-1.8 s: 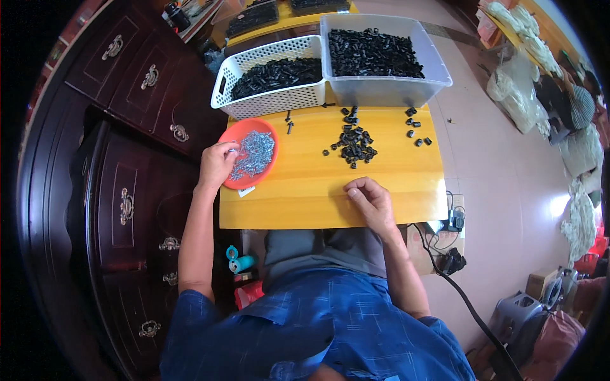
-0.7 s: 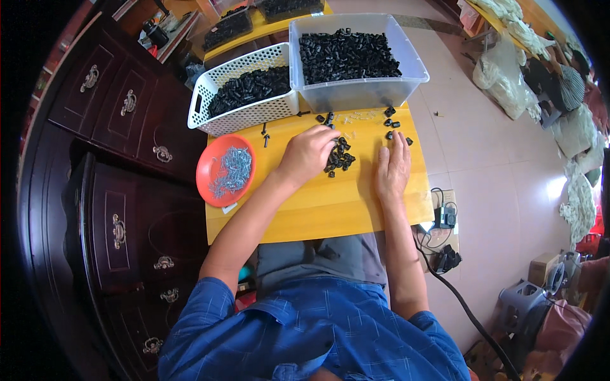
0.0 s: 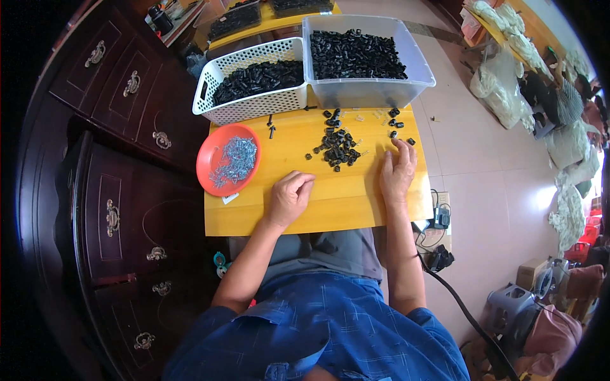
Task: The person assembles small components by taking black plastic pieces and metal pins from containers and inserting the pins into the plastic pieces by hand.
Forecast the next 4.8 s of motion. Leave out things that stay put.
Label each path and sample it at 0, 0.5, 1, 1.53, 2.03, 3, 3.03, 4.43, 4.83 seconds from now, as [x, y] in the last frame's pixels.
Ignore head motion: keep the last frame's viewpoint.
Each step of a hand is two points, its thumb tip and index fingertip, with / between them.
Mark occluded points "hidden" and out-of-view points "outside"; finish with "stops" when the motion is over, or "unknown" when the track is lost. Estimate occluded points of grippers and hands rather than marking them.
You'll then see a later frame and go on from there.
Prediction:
black plastic housing: [399, 142] [399, 142] [399, 142] [399, 142] [399, 143] [372, 172] [368, 174] [335, 199] [342, 208]
small metal pin: hidden hidden hidden [339, 192] [319, 201] [321, 198] [323, 197] [333, 196] hidden
left hand: [310, 181]/[312, 178] [310, 182]/[313, 178] [312, 183]/[314, 179] [332, 200]/[335, 193] [313, 204]/[314, 201] [317, 201]/[317, 198] [318, 200]/[319, 197] [332, 199]/[329, 196] [339, 206]/[332, 203]
right hand: [391, 153]/[396, 141] [379, 159]/[380, 155] [369, 166]/[372, 162] [337, 197]/[338, 187] [395, 147]/[401, 140] [379, 168]/[377, 171] [375, 171]/[372, 172] [339, 191]/[334, 197] [344, 201]/[339, 203]

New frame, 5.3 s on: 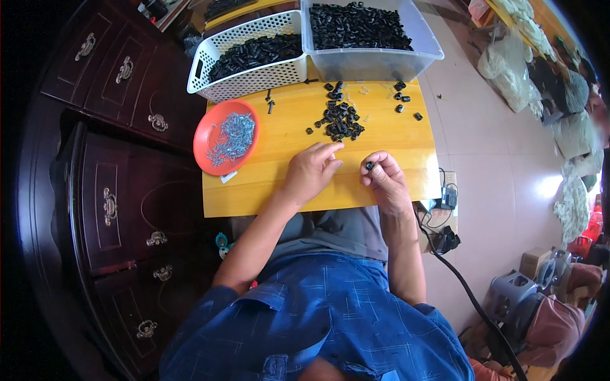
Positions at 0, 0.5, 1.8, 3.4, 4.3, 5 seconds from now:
black plastic housing: [369, 166] [364, 163] [349, 166] [338, 162] [330, 164] [329, 167]
left hand: [341, 165]/[340, 148] [340, 152]/[337, 145] [331, 160]/[333, 158] [337, 172]/[339, 152] [338, 170]/[337, 153] [339, 172]/[337, 157]
right hand: [374, 167]/[368, 161] [371, 164]/[365, 158] [356, 168]/[353, 162] [343, 168]/[338, 165] [349, 159]/[337, 162] [350, 162]/[338, 163]

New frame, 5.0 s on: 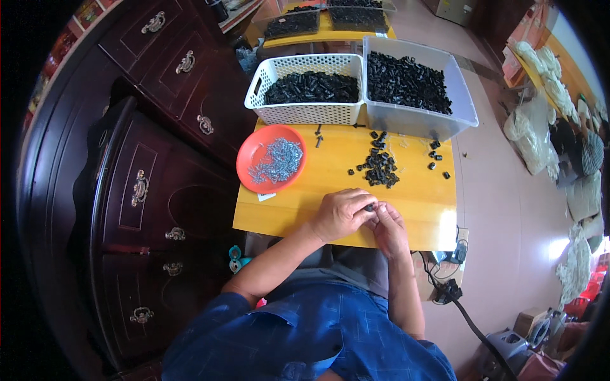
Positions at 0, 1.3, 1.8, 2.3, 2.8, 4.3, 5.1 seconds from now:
black plastic housing: [432, 166] [431, 170] [434, 191] [435, 196] [401, 209] [376, 218] [387, 210]
small black plastic cap: [351, 172] [351, 172] [351, 172] [351, 172] [351, 172] [351, 172] [363, 192]
small metal pin: hidden hidden hidden [395, 199] [389, 203] [372, 215] hidden
left hand: [373, 213]/[374, 200] [383, 174]/[383, 166] [401, 170]/[397, 168] [394, 198]/[390, 198] [383, 204]/[386, 201] [369, 212]/[366, 205] [346, 178]/[347, 177]
right hand: [383, 206]/[372, 205] [425, 172]/[430, 169] [425, 193]/[431, 190] [424, 194]/[429, 191] [397, 211]/[398, 200] [376, 221]/[372, 215] [387, 213]/[381, 206]

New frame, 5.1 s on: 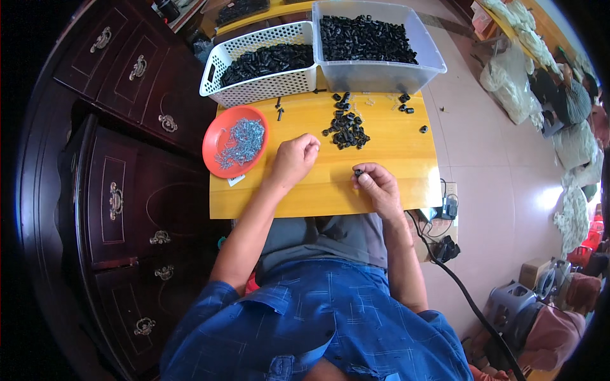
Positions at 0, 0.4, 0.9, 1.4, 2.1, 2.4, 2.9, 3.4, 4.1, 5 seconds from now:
black plastic housing: [358, 172] [356, 174] [353, 177] [353, 179] [351, 181] [350, 182] [346, 183] [341, 182] [343, 167] [331, 162]
small black plastic cap: [331, 157] [339, 168] [348, 175] hidden hidden hidden hidden hidden hidden hidden
left hand: [313, 147]/[315, 146] [334, 169]/[335, 165] [345, 173]/[346, 171] [348, 174]/[349, 174] [348, 183]/[339, 190] [343, 183]/[338, 191] [342, 184]/[336, 191] [339, 188]/[332, 192] [344, 174]/[345, 152] [339, 173]/[336, 156]
right hand: [361, 176]/[355, 170] [359, 177]/[355, 171] [357, 179]/[354, 175] [357, 180]/[355, 177] [355, 182]/[353, 179] [355, 183]/[353, 180] [349, 185]/[350, 184] [346, 184]/[346, 183] [351, 169]/[346, 166] [357, 157]/[360, 145]

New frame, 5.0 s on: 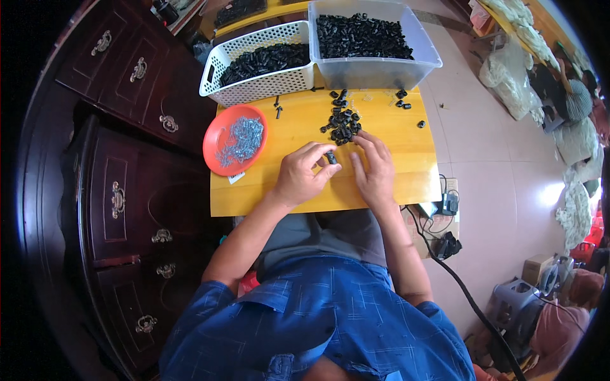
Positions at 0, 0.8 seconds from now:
black plastic housing: [331, 158] [308, 165]
bunch of black plastic pieces: [351, 133] [380, 131]
left hand: [338, 169]/[335, 152] [314, 175]/[311, 159]
right hand: [357, 153]/[359, 141] [380, 143]/[375, 132]

